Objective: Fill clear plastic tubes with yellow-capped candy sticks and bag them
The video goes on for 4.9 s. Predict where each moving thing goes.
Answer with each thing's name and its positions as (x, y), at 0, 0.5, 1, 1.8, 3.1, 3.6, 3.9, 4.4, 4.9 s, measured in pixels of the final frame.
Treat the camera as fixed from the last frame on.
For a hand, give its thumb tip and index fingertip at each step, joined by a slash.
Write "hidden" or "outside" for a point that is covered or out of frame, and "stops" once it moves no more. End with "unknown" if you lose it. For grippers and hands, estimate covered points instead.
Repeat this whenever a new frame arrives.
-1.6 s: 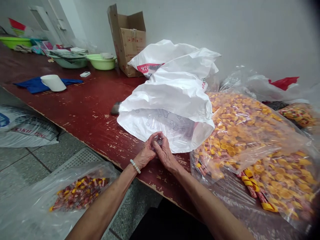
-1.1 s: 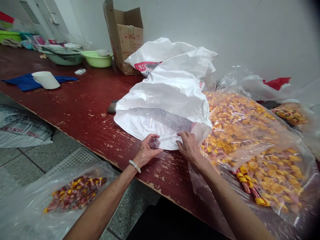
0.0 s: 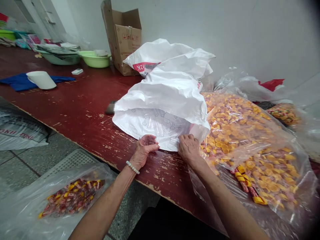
bunch of clear plastic tubes: (149, 141) (153, 146) (153, 143) (144, 139) (170, 165) (173, 167) (172, 165) (170, 165) (167, 162)
left hand: (159, 145)/(154, 138) (165, 156)/(160, 148) (162, 150)/(159, 140) (155, 142)/(147, 135) (175, 172)/(174, 158) (182, 177)/(178, 160) (182, 174)/(174, 152) (182, 174)/(174, 154) (180, 172)/(172, 153)
right hand: (179, 143)/(178, 140) (165, 147)/(163, 136) (166, 128)/(160, 125) (164, 138)/(163, 133) (181, 165)/(178, 157) (183, 175)/(180, 159) (235, 192)/(230, 182) (225, 170)/(226, 163) (247, 172)/(241, 164)

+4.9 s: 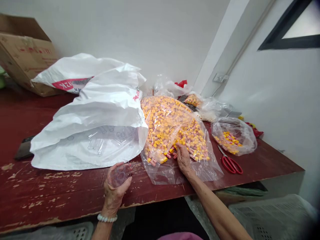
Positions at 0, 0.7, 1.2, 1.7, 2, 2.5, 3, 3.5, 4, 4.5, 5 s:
bunch of clear plastic tubes: (119, 175) (143, 183) (151, 183) (161, 196) (174, 204) (194, 220) (169, 193) (167, 185) (167, 184) (162, 185) (166, 186)
yellow-capped candy stick: hidden (156, 168) (158, 176) (168, 189) (182, 196) (203, 216) (174, 188) (174, 180) hidden hidden hidden
yellow-capped candy stick: hidden hidden hidden hidden (188, 174) (196, 216) (169, 189) (169, 182) hidden hidden hidden
yellow-capped candy stick: hidden hidden hidden hidden hidden hidden hidden (182, 172) (169, 187) (162, 188) hidden
left hand: (132, 177)/(123, 165) (152, 187)/(149, 169) (164, 193)/(156, 173) (175, 207)/(162, 180) (190, 219)/(178, 187) outside/(193, 200) (181, 206)/(169, 181) (176, 198)/(172, 177) (173, 196)/(171, 175) (169, 196)/(165, 175) (172, 196)/(172, 177)
right hand: (179, 147)/(176, 144) (156, 170)/(153, 163) (167, 193)/(157, 176) (184, 162)/(178, 160) (195, 169)/(186, 162) (206, 234)/(197, 220) (184, 155)/(180, 153) (187, 170)/(181, 167) (182, 189)/(171, 187) (180, 156)/(175, 154) (179, 178)/(169, 172)

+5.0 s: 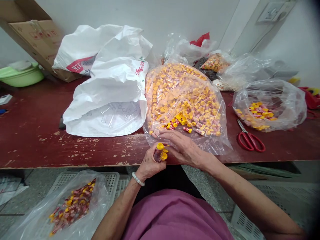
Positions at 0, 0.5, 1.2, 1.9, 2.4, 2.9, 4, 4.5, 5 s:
bunch of clear plastic tubes: (161, 153) (155, 150) (160, 152) (148, 157) (114, 177) (89, 202) hidden hidden hidden
left hand: (165, 162)/(168, 147) (161, 160)/(161, 144) (163, 161)/(167, 148) (162, 170)/(162, 160) (125, 184)/(124, 176) (95, 199)/(97, 194) unknown
right hand: (169, 147)/(159, 141) (186, 129)/(183, 128) (161, 149)/(156, 144) (152, 173)/(145, 151) (122, 188)/(108, 169) (100, 212)/(79, 188) (117, 121)/(117, 113) (126, 136)/(118, 121) (131, 133)/(127, 125)

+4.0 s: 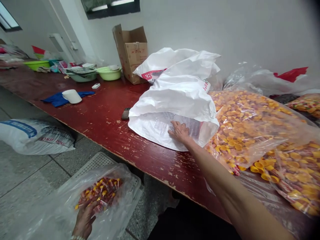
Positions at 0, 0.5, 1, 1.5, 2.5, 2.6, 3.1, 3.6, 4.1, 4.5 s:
bunch of clear plastic tubes: hidden hidden (182, 139) (185, 141) (185, 139) (184, 140) (181, 139) (193, 168) (198, 185) (207, 187)
right hand: (170, 131)/(172, 123) (178, 153)/(179, 134) (185, 152)/(185, 142) (195, 150)/(189, 140) (233, 201)/(226, 195) (232, 204)/(225, 199) (225, 198)/(217, 193) (193, 185)/(204, 152) (196, 202)/(206, 167) (246, 173)/(240, 168)

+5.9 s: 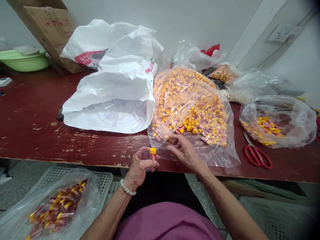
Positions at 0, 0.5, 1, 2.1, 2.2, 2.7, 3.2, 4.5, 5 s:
bunch of clear plastic tubes: (147, 157) (149, 155) (158, 160) (154, 159) (158, 160) (162, 163) (154, 160) (134, 173) hidden
yellow-capped candy stick: (153, 154) (156, 154) (164, 159) (162, 157) (166, 159) hidden hidden hidden hidden
yellow-capped candy stick: hidden (180, 133) (165, 159) (159, 159) (163, 161) hidden hidden hidden hidden
yellow-capped candy stick: hidden hidden hidden (183, 133) (173, 148) (162, 161) (152, 157) hidden hidden
left hand: (158, 162)/(154, 153) (161, 162)/(154, 153) (166, 167)/(164, 159) (160, 165)/(159, 157) (160, 166)/(163, 158) (162, 172)/(164, 165) (159, 168)/(158, 161) (147, 188)/(145, 181) unknown
right hand: (166, 150)/(167, 140) (180, 136)/(178, 133) (172, 164)/(162, 153) (186, 136)/(184, 131) (180, 149)/(174, 144) (172, 163)/(161, 161) (175, 131)/(172, 127) (137, 197)/(130, 171) (110, 194)/(98, 178)

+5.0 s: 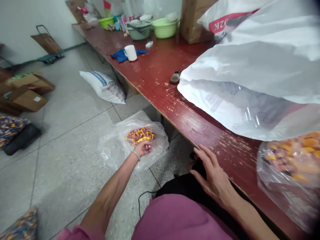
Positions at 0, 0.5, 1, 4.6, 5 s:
bunch of clear plastic tubes: hidden hidden hidden (203, 184) (211, 180)
right hand: (194, 169)/(195, 149) (207, 163)/(203, 148) (240, 148)/(233, 143) (194, 195)/(200, 171) (203, 189)/(216, 165)

